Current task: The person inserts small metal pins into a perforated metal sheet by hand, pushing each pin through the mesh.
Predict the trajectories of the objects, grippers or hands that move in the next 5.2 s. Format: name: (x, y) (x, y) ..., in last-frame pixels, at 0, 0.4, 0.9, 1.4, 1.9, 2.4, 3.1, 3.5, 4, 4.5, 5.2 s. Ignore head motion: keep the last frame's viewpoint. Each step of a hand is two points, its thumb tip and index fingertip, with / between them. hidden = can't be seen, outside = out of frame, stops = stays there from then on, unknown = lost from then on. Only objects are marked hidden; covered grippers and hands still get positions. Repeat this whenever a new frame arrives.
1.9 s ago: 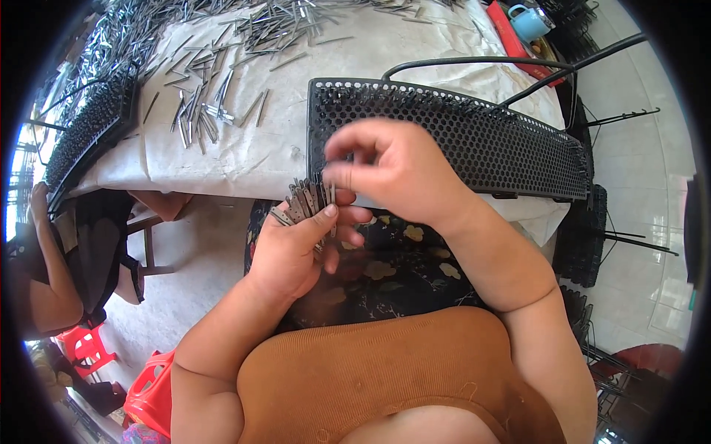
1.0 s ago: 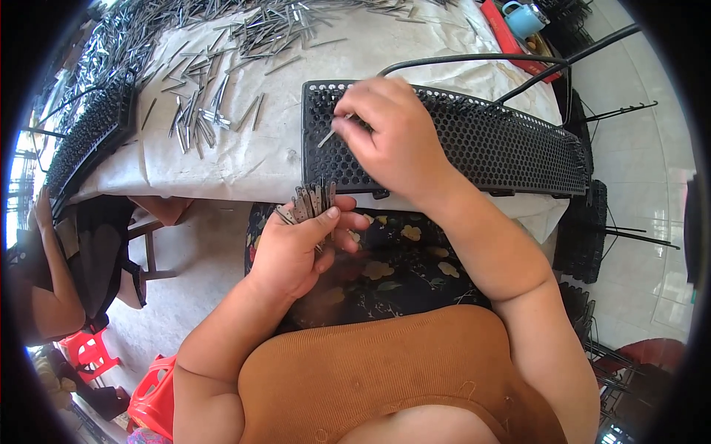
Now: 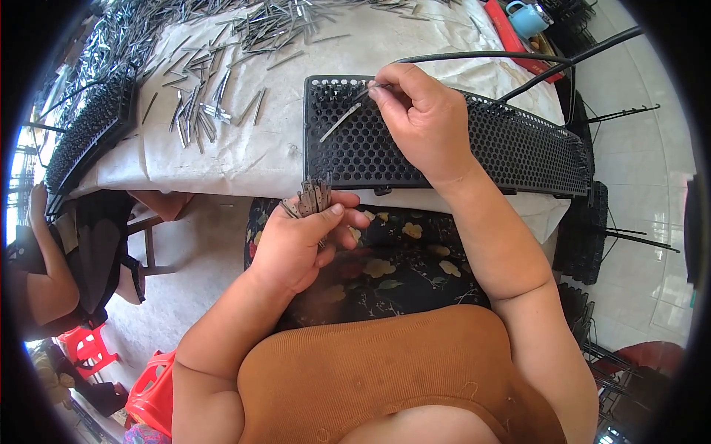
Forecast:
bundle of metal pins: (311, 199) (315, 197) (316, 197) (315, 197) (315, 198) (315, 198) (327, 200) (329, 201) (320, 200) (330, 196) (325, 195)
left hand: (337, 207)/(352, 202) (339, 208)/(354, 203) (340, 207)/(355, 202) (339, 207)/(353, 202) (340, 209)/(351, 203) (342, 207)/(352, 200) (357, 213)/(364, 201) (358, 213)/(364, 200) (351, 202)/(364, 196) stops
right hand: (377, 90)/(381, 82) (370, 97)/(365, 85) (366, 96)/(364, 84) (365, 93)/(366, 82) (361, 94)/(356, 85) (359, 99)/(359, 92) (390, 126)/(395, 107) (377, 95)/(393, 80) (353, 198)/(350, 186) (388, 98)/(394, 90) (416, 91)/(419, 86)

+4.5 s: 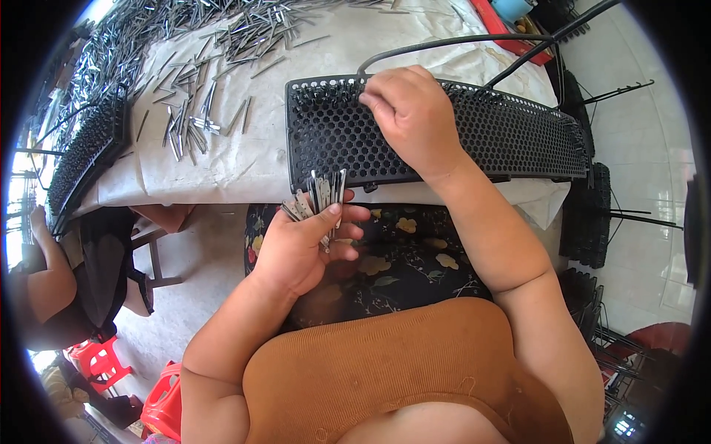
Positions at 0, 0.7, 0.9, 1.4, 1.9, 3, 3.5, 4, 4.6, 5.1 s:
bundle of metal pins: (318, 196) (313, 196) (316, 197) (317, 199) (319, 201) (320, 208) (324, 205) (334, 206) stops
flat metal pin: hidden (339, 186) (342, 188) (362, 147) hidden hidden hidden hidden hidden hidden
flat metal pin: hidden hidden hidden hidden hidden hidden (349, 188) (385, 158) hidden hidden
left hand: (337, 204)/(348, 198) (334, 203)/(345, 196) (336, 205)/(349, 198) (341, 206)/(354, 194) (339, 207)/(352, 198) (344, 209)/(360, 199) (345, 210)/(358, 204) (360, 214)/(373, 205) stops
right hand: (365, 94)/(371, 85) (392, 85)/(394, 79) (383, 89)/(382, 82) (370, 122)/(377, 114) (380, 126)/(384, 113) (357, 209)/(355, 194) (419, 89)/(422, 83) (394, 127)/(397, 119) (406, 108)/(411, 90) (438, 88)/(447, 84)

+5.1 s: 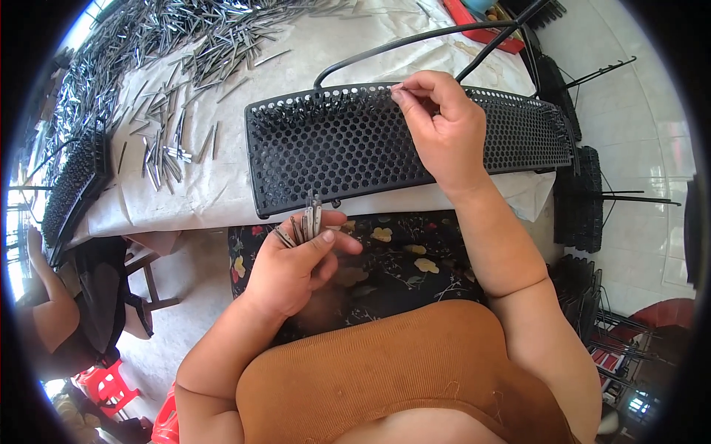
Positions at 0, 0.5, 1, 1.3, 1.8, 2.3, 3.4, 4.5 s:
few metal pins: hidden hidden (343, 200) (423, 99) hidden hidden hidden hidden
few metal pins: hidden hidden hidden hidden hidden hidden (340, 214) (411, 99)
right hand: (395, 93)/(405, 87) (384, 102)/(388, 96) (343, 192)/(339, 188) (406, 102)/(413, 95) (401, 101)/(407, 90) (392, 101)/(393, 88) (342, 220)/(340, 209) (423, 100)/(423, 90)

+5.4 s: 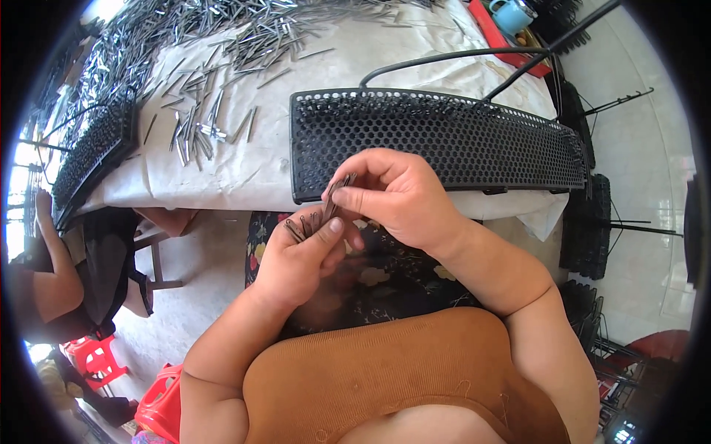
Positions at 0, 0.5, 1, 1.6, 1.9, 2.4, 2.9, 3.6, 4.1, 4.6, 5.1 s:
bundle of metal pins: (308, 226) (294, 213) (296, 212) (299, 211) (300, 211) (300, 212) (304, 212) (303, 213) (302, 213) (301, 214) (316, 223)
few metal pins: (337, 193) (310, 115) (304, 109) hidden hidden hidden (327, 116) hidden hidden hidden hidden
left hand: (337, 218)/(354, 218) (325, 210)/(335, 209) (329, 211)/(339, 208) (332, 213)/(338, 209) (334, 213)/(338, 208) (334, 215)/(336, 208) (334, 214)/(336, 210) (335, 219)/(336, 209) (335, 220)/(336, 209) (335, 219)/(337, 209) (334, 225)/(355, 209)
right hand: (340, 198)/(332, 189) (323, 109)/(322, 95) (311, 111)/(310, 97) (317, 110)/(312, 97) (317, 114)/(311, 99) (330, 108)/(324, 92) (337, 107)/(328, 95) (330, 109)/(315, 88) (336, 110)/(322, 88) (345, 106)/(330, 88) (338, 148)/(332, 126)

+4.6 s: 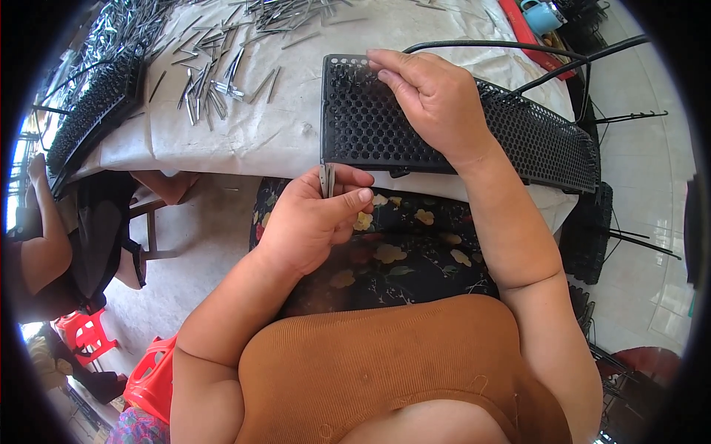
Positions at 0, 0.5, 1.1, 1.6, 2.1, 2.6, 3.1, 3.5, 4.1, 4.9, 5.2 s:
bundle of metal pins: (327, 182) (343, 192) (355, 190) (384, 143) (413, 97) hidden hidden hidden hidden hidden hidden
left hand: (364, 190)/(365, 181) (365, 196)/(386, 182) (374, 203)/(388, 209) (381, 209)/(387, 202) (379, 196)/(373, 162) (352, 191)/(361, 150) (348, 189)/(360, 148) (346, 187)/(359, 146) (343, 189)/(359, 145) stops
right hand: (387, 74)/(374, 53) (378, 115)/(375, 91) (360, 190)/(350, 179) (365, 196)/(348, 172) (425, 93)/(422, 73) (410, 74)/(406, 63) (408, 77)/(404, 63) (400, 82)/(393, 66) (411, 77)/(407, 61) (414, 79)/(410, 58) (417, 79)/(413, 58)

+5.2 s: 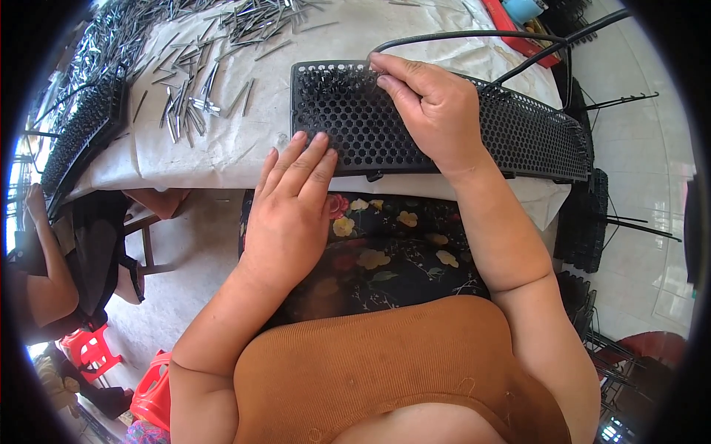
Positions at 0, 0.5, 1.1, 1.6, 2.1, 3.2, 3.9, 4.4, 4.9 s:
loose heap of metal pins: (188, 101) (188, 101) (188, 101) (188, 101) (188, 101) (199, 91) (230, 46) (262, 36) (279, 39)
left hand: (317, 197)/(332, 152) (316, 197)/(332, 151) (314, 197)/(331, 152) (316, 194)/(331, 152) (313, 194)/(330, 153) (233, 112)/(175, 101) (229, 21)/(198, 24) (272, 5)/outside (303, 34)/outside
right hand: (384, 80)/(377, 59) (385, 78)/(379, 58) (393, 76)/(388, 57) (412, 72)/(408, 60) (398, 83)/(391, 70) (433, 152)/(440, 88) (430, 144)/(439, 89) (429, 146)/(434, 94) (433, 136)/(448, 87)

